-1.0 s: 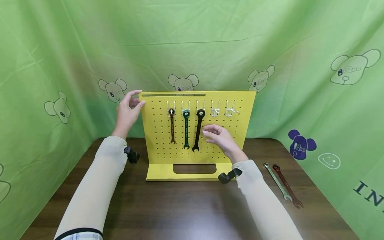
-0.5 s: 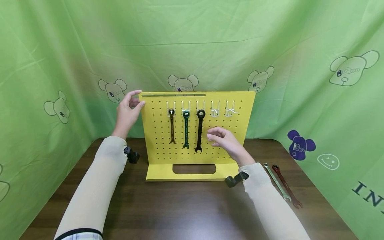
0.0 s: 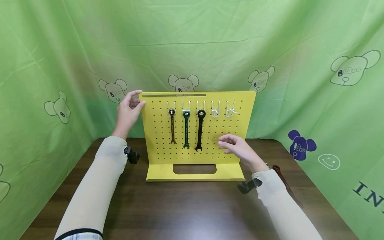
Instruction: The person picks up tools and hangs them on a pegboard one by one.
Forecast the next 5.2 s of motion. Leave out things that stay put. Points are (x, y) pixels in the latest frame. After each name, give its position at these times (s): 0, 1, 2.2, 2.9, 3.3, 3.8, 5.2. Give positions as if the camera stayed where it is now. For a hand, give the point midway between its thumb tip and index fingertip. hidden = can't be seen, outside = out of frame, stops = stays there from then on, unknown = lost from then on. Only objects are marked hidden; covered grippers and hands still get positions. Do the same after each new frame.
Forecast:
silver wrench: (278, 182) (278, 182) (276, 181) (276, 181) (278, 181) (277, 181) (253, 159)
right hand: (229, 142) (268, 160) (284, 175) (283, 176) (283, 175) (282, 175) (261, 154)

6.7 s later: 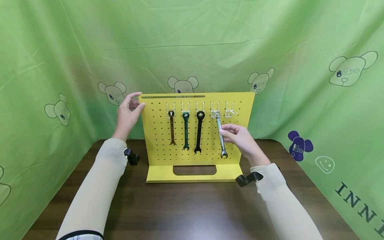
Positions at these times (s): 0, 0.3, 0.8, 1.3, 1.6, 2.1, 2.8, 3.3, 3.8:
silver wrench: (221, 135) (219, 135) (215, 131) (214, 130) stops
right hand: (230, 130) (228, 130) (225, 129) (226, 128) (227, 127) (232, 131) (250, 145) (271, 158) (284, 170)

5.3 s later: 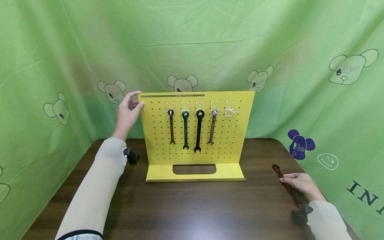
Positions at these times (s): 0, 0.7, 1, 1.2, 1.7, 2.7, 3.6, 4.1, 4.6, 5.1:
red wrench: (287, 185) (287, 184) (287, 185) (287, 185) (287, 184) (268, 162) (248, 137) (242, 135) (235, 133) (231, 131)
right hand: (292, 177) (291, 179) (291, 178) (291, 178) (290, 178) (272, 155) (254, 132) (248, 130) (243, 130) (240, 128)

